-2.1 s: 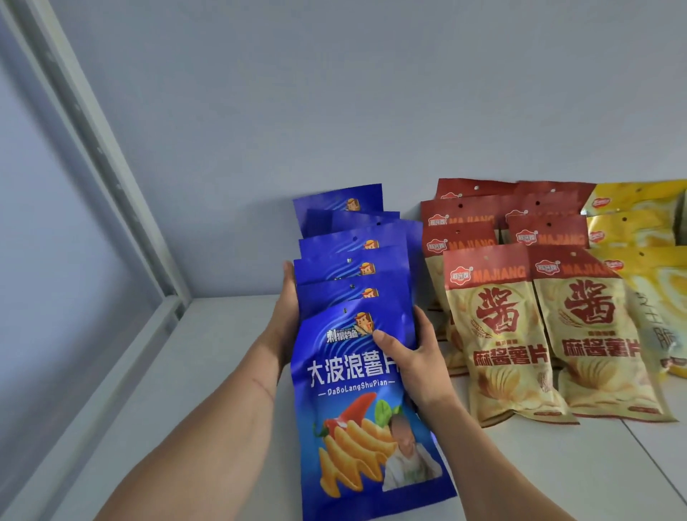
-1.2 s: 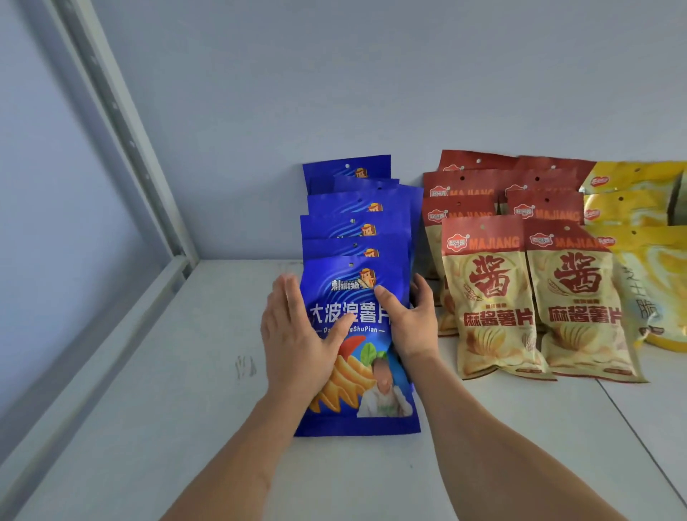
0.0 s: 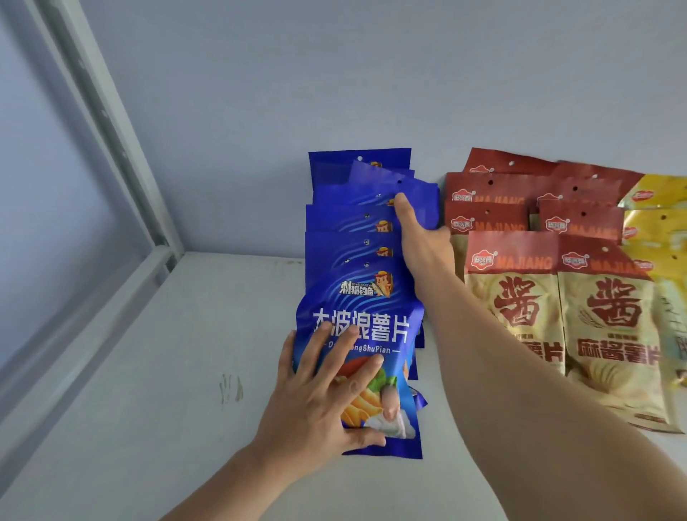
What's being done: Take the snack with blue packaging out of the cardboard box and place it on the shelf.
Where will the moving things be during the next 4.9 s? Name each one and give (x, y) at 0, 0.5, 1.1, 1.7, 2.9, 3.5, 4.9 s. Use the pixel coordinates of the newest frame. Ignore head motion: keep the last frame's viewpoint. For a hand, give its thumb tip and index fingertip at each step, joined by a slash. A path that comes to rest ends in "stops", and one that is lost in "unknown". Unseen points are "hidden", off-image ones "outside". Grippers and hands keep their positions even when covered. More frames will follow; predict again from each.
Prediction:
blue chip bag: (362, 360) (357, 349) (361, 328) (366, 343) (359, 363) stops
red and cream Majiang chip bag: (521, 306) (521, 306) (521, 306) (521, 306) (521, 306) (509, 324) (490, 298)
left hand: (380, 431)/(371, 350) (380, 420)/(371, 343) (377, 394)/(372, 329) (374, 359)/(309, 302) (521, 376)/(452, 309) (502, 264)/(472, 251) (530, 360)/(481, 307)
right hand: (398, 195)/(426, 227) (369, 213)/(425, 182) (360, 238)/(388, 213) (393, 302)/(396, 296) (564, 306)/(570, 289) (561, 290)/(550, 286) (480, 217)/(486, 185)

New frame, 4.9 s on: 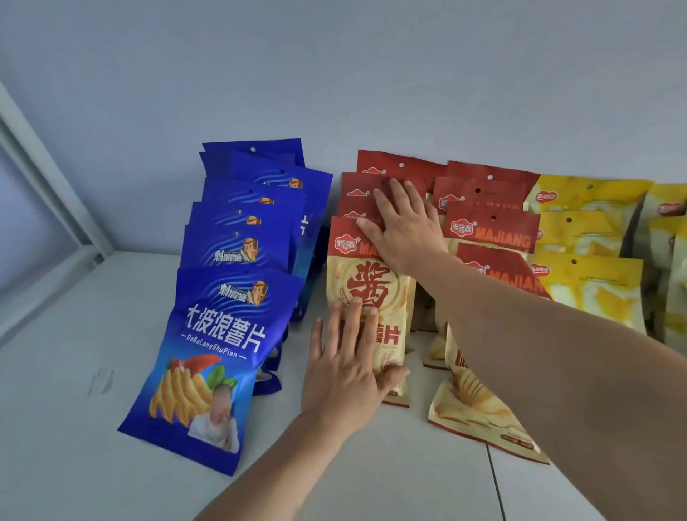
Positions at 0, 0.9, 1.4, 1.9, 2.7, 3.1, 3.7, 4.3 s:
red and cream Majiang chip bag: (494, 360) (488, 351) (482, 337) (481, 334) (475, 331) (468, 326) stops
yellow cheese snack bag: (594, 295) (594, 295) (594, 295) (594, 295) (594, 295) (594, 295) (594, 295) (574, 320)
left hand: (401, 365)/(364, 310) (499, 313)/(446, 287) (481, 313)/(452, 273) (478, 315)/(449, 272) (521, 356)/(475, 292) (509, 347)/(471, 295) (573, 381)/(524, 316) (586, 390)/(578, 348)
right hand: (361, 218)/(379, 187) (517, 315)/(547, 299) (533, 268)/(540, 271) (532, 258)/(531, 257) (494, 229)/(526, 215) (497, 218)/(511, 213) (595, 320)/(614, 302) (621, 311)/(647, 298)

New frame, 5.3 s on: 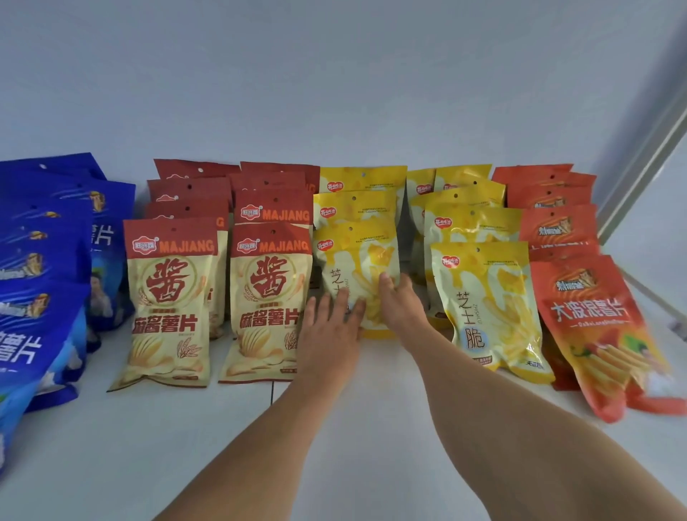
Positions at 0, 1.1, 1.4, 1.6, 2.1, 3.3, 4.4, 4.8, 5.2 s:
yellow cheese snack bag: (491, 308) (481, 314) (480, 317) (477, 323) (476, 313) (471, 302) (480, 311) stops
orange chip bag: (599, 333) (599, 333) (599, 333) (599, 333) (599, 333) (599, 333) (585, 332) (580, 338) (572, 319)
left hand: (359, 326)/(358, 297) (471, 248)/(418, 246) (458, 222)/(409, 225) (447, 196)/(401, 206) (453, 190)/(417, 184) (505, 347)/(492, 312) (636, 347)/(573, 318) (597, 297)/(529, 297) (575, 285)/(540, 263)
right hand: (387, 271)/(402, 272) (526, 220)/(523, 226) (531, 199)/(521, 213) (518, 187)/(512, 205) (514, 183)/(494, 193) (445, 204)/(449, 176) (648, 308)/(628, 309) (636, 295)/(621, 299) (614, 278)/(607, 273)

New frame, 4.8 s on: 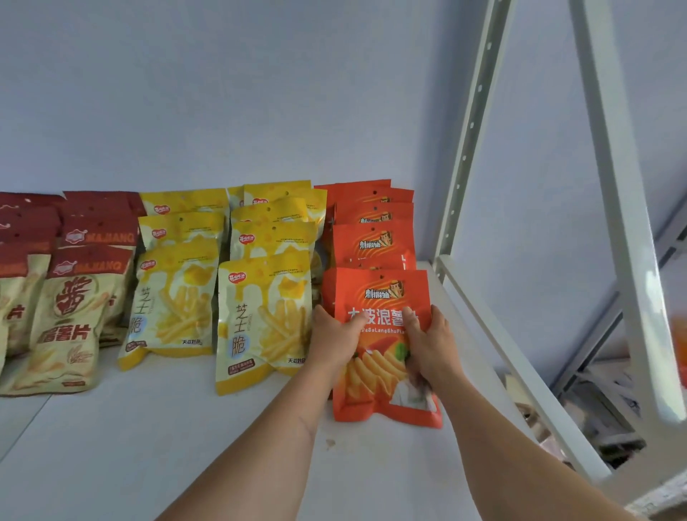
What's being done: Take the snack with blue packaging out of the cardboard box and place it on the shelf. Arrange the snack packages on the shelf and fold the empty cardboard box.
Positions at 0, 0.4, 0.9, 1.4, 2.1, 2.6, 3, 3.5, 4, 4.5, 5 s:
orange chip bag: (383, 346) (379, 328) (374, 309) (376, 302) (374, 295) (369, 296) (369, 301) (374, 315) (374, 315) hidden hidden
left hand: (367, 306)/(330, 308) (363, 294)/(342, 275) (379, 289)/(346, 262) (397, 334)/(381, 294) (393, 327)/(376, 289) (386, 321)/(352, 292) (385, 319)/(356, 288) (323, 399)/(317, 400) outside unknown
right hand: (401, 302)/(423, 306) (397, 286)/(411, 282) (394, 274)/(409, 267) (353, 216)/(371, 189) (359, 220)/(376, 199) (387, 284)/(396, 284) (391, 291)/(409, 287) (392, 377)/(395, 358) outside unknown

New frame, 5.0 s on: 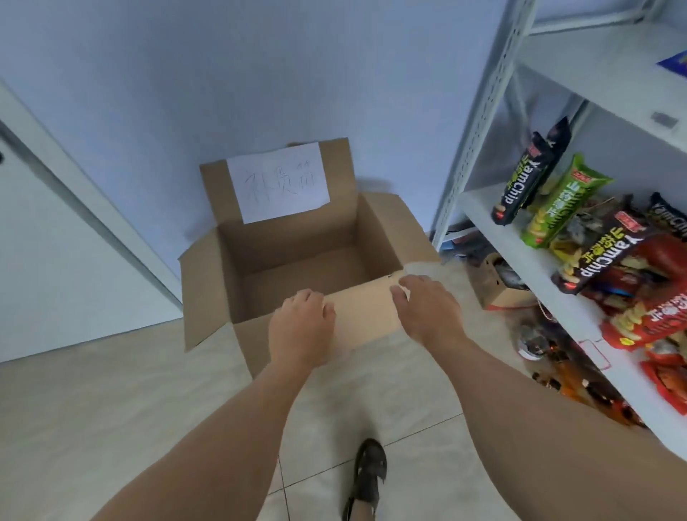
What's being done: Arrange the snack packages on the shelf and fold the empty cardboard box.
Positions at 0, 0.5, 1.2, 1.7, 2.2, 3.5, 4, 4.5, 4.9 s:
cardboard box: (306, 269) (313, 281) (313, 278) (326, 283) (314, 290) (313, 302) (311, 277) (306, 267) (316, 283)
left hand: (326, 300)/(321, 308) (241, 298)/(229, 328) (255, 306)/(221, 305) (268, 304)/(252, 309) (268, 313)/(243, 319) (251, 298)/(246, 317) (228, 275)/(244, 309) (243, 280)/(238, 288) (259, 271)/(226, 270)
right hand: (396, 283)/(399, 280) (308, 280)/(319, 282) (302, 277)/(319, 279) (364, 263)/(381, 273) (419, 242)/(414, 264) (392, 270)/(408, 276) (399, 218)/(400, 249) (393, 215)/(390, 251) (376, 240)/(401, 255)

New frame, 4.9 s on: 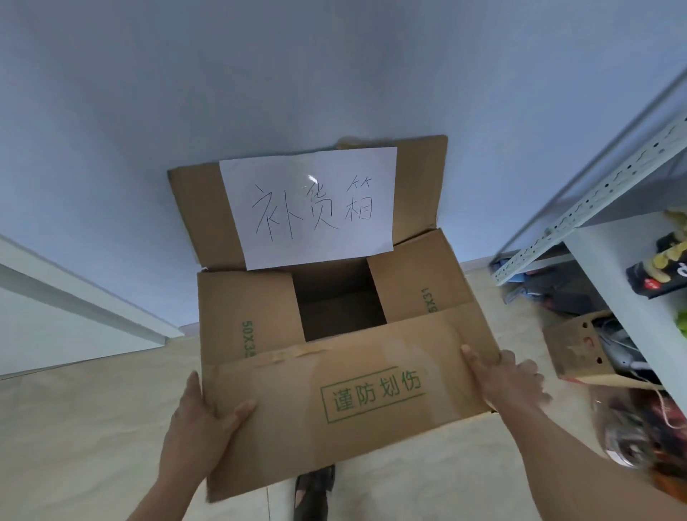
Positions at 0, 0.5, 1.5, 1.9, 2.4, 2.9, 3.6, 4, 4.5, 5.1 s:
cardboard box: (338, 322) (333, 320) (339, 342) (343, 336) (349, 332) (411, 407) outside outside hidden hidden
left hand: (257, 397)/(201, 375) (178, 204)/(210, 216) (222, 343)/(207, 360) (221, 431)/(183, 493) (352, 401)/(346, 416) (384, 488)/(369, 488) outside outside unknown
right hand: (467, 343)/(501, 361) (469, 347)/(501, 367) (463, 311)/(497, 306) (347, 269)/(365, 244) (335, 275)/(354, 239) (443, 332)/(469, 305) outside outside unknown

